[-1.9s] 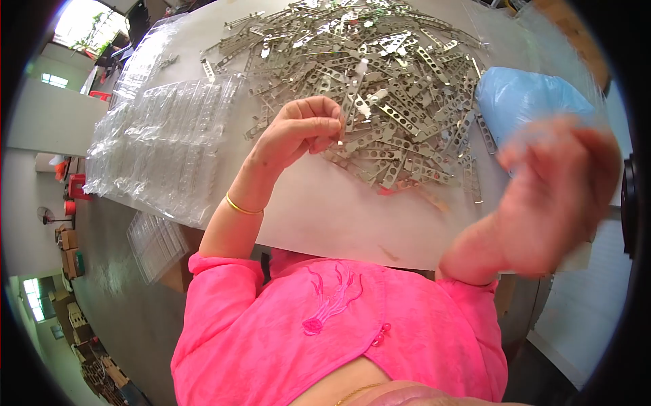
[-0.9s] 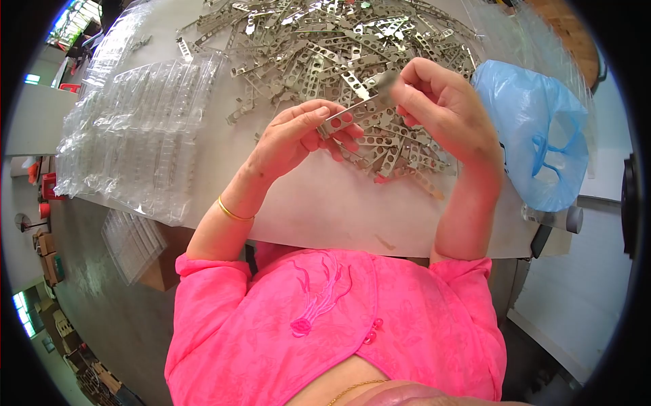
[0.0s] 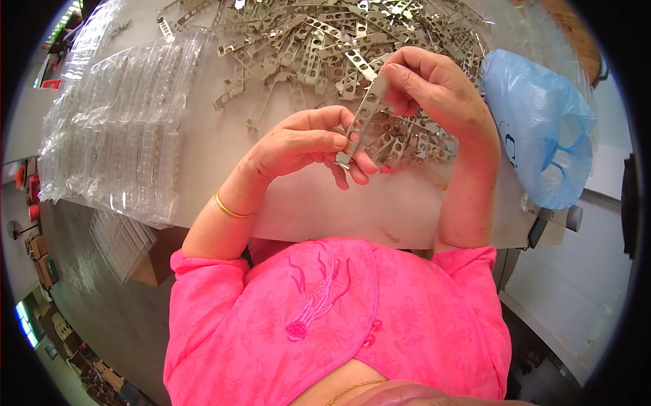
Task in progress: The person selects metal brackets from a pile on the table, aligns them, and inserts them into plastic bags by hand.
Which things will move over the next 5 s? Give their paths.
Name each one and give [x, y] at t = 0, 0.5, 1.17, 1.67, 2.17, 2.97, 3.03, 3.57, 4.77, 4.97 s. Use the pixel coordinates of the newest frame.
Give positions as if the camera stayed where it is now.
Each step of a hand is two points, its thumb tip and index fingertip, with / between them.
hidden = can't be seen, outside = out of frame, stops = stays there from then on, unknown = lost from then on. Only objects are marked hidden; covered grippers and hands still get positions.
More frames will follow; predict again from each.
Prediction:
perforated metal bracket: [361, 120] [357, 128] [355, 130] [354, 130] [354, 130] [354, 130] [355, 130] [353, 130] [350, 116] [351, 116]
left hand: [345, 137]/[360, 132] [348, 148]/[364, 144] [346, 151]/[367, 149] [344, 151]/[365, 150] [343, 150]/[364, 151] [341, 150]/[362, 150] [341, 150]/[362, 150] [341, 148]/[360, 149] [349, 137]/[340, 130] [350, 134]/[337, 130]
right hand: [391, 68]/[388, 82] [377, 74]/[375, 89] [372, 76]/[372, 91] [372, 76]/[371, 90] unknown

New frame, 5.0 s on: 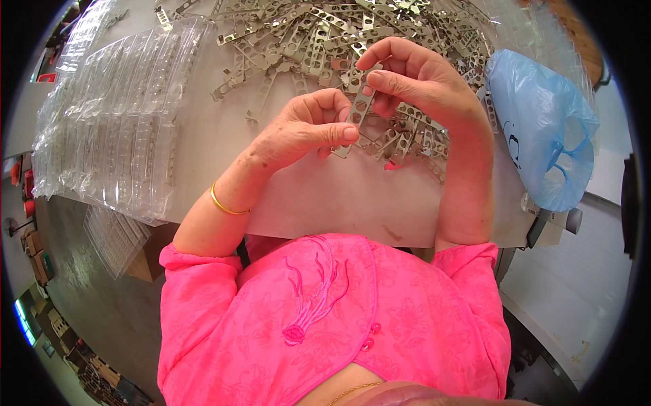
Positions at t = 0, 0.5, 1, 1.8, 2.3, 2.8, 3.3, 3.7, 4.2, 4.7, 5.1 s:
perforated metal bracket: [359, 110] [357, 109] [358, 124] [356, 128] [342, 122] [344, 102] [345, 110] stops
left hand: [357, 129]/[343, 124] [350, 127]/[346, 126] [351, 128]/[366, 134] [349, 134]/[368, 141] [347, 114]/[361, 130] [345, 107]/[347, 124] [344, 110]/[335, 136] stops
right hand: [375, 74]/[366, 69] [376, 83]/[362, 69] [366, 89]/[360, 82] [371, 75]/[371, 90] [375, 69]/[372, 80] [425, 54]/[422, 64] [550, 366]/[551, 349] [544, 392]/[550, 390] [536, 395]/[552, 394] [474, 371]/[442, 391] [484, 354]/[453, 365]

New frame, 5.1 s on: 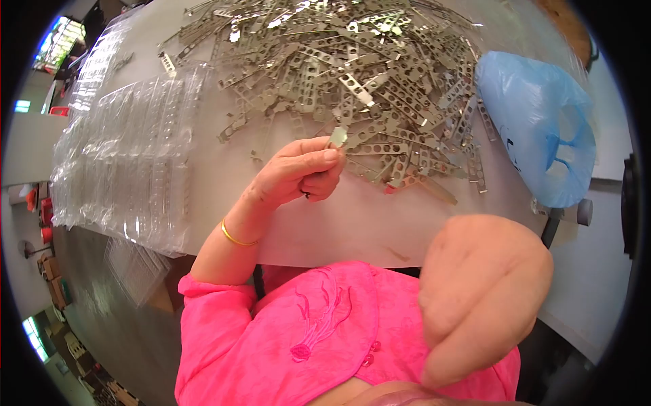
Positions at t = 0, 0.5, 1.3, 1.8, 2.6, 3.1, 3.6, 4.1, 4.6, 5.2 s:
perforated metal bracket: [335, 145] [331, 144] [332, 144] [332, 143] [327, 133] [324, 130] [311, 121] [309, 119] stops
perforated metal bracket: [357, 89] [357, 89] [357, 89] [357, 89] [357, 89] [357, 89] [357, 89] [354, 87] [353, 72] [368, 63]
left hand: [332, 148]/[328, 170] [331, 147]/[323, 172] [331, 151]/[324, 170] [333, 152]/[328, 170] [327, 138]/[324, 162] [323, 133]/[324, 158] [313, 124]/[315, 146] [311, 120]/[315, 142] stops
right hand: [456, 364]/[428, 374] [434, 386]/[427, 385] [447, 396]/[424, 396] [431, 386]/[409, 380] [405, 401]/[383, 393] [412, 404]/[392, 396] [399, 260]/[392, 238] [364, 103]/[375, 91] [375, 78]/[371, 74] [403, 66]/[394, 61]

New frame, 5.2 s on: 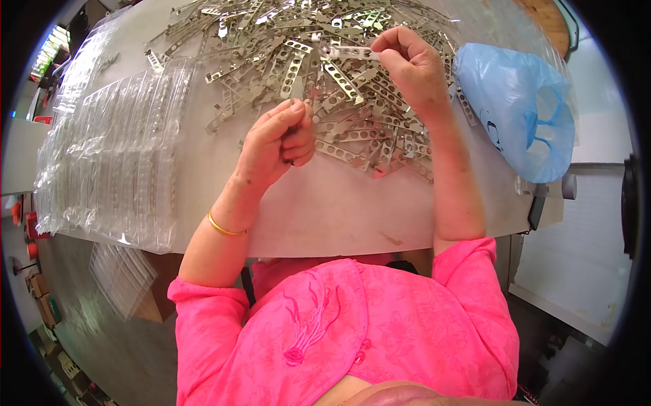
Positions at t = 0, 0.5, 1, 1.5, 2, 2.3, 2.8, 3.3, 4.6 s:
perforated metal bracket: [354, 52] [376, 36] [345, 90] [337, 92] [339, 90] [338, 91] [338, 92] [337, 93] [314, 108]
left hand: [297, 103]/[304, 123] [294, 101]/[302, 123] [294, 101]/[314, 109] [311, 115]/[313, 117] [312, 116]/[313, 118] [313, 116]/[313, 118] [311, 116]/[313, 117] [311, 115]/[314, 118] [308, 113]/[309, 112]
right hand: [388, 53]/[379, 48] [399, 44]/[391, 36] [385, 64]/[372, 59] [377, 52]/[363, 55] [376, 51]/[361, 54] [374, 52]/[360, 54] [372, 51]/[360, 53] [365, 52]/[353, 57] [336, 72]/[333, 78]

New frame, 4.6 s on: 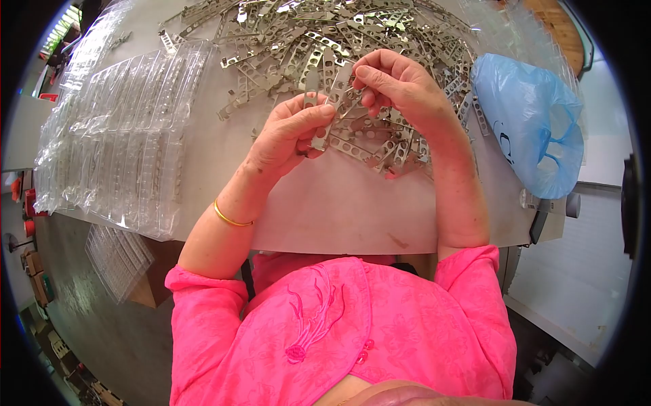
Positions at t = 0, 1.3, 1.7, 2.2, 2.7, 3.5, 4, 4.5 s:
perforated metal bracket: [310, 104] [314, 101] [308, 110] [313, 111] [328, 120] [323, 111] [314, 111] [319, 109]
perforated metal bracket: [334, 103] [335, 108] [345, 100] [346, 99] [331, 115] [328, 111] [347, 96] [341, 101]
left hand: [329, 107]/[329, 106] [318, 92]/[330, 104] [303, 88]/[316, 98] [310, 91]/[317, 96] [318, 100]/[333, 95] [314, 91]/[329, 95] [310, 96]/[315, 79] [313, 94]/[315, 77]
right hand: [362, 68]/[357, 74] [341, 87]/[344, 97] [350, 80]/[354, 90] [351, 81]/[355, 91] [341, 92]/[344, 100] [332, 104]/[340, 115] [350, 82]/[354, 91] [347, 91]/[349, 98]

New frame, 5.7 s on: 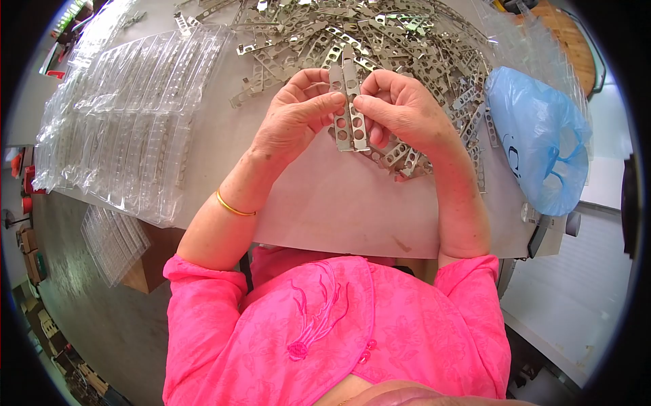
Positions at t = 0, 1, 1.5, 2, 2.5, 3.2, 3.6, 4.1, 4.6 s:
perforated metal bracket: [340, 109] [340, 109] [341, 109] [349, 125] [355, 139] [356, 130] [352, 132] [348, 113] [346, 110]
perforated metal bracket: [355, 107] hidden hidden [380, 101] [376, 106] [374, 86] [371, 71] [384, 77] [357, 107]
left hand: [337, 94]/[333, 75] [338, 94]/[333, 74] [337, 95]/[332, 75] [350, 110]/[350, 93] [362, 126]/[359, 109] [348, 107]/[358, 111] [347, 115]/[351, 109] [349, 104]/[345, 90] [341, 95]/[341, 94]

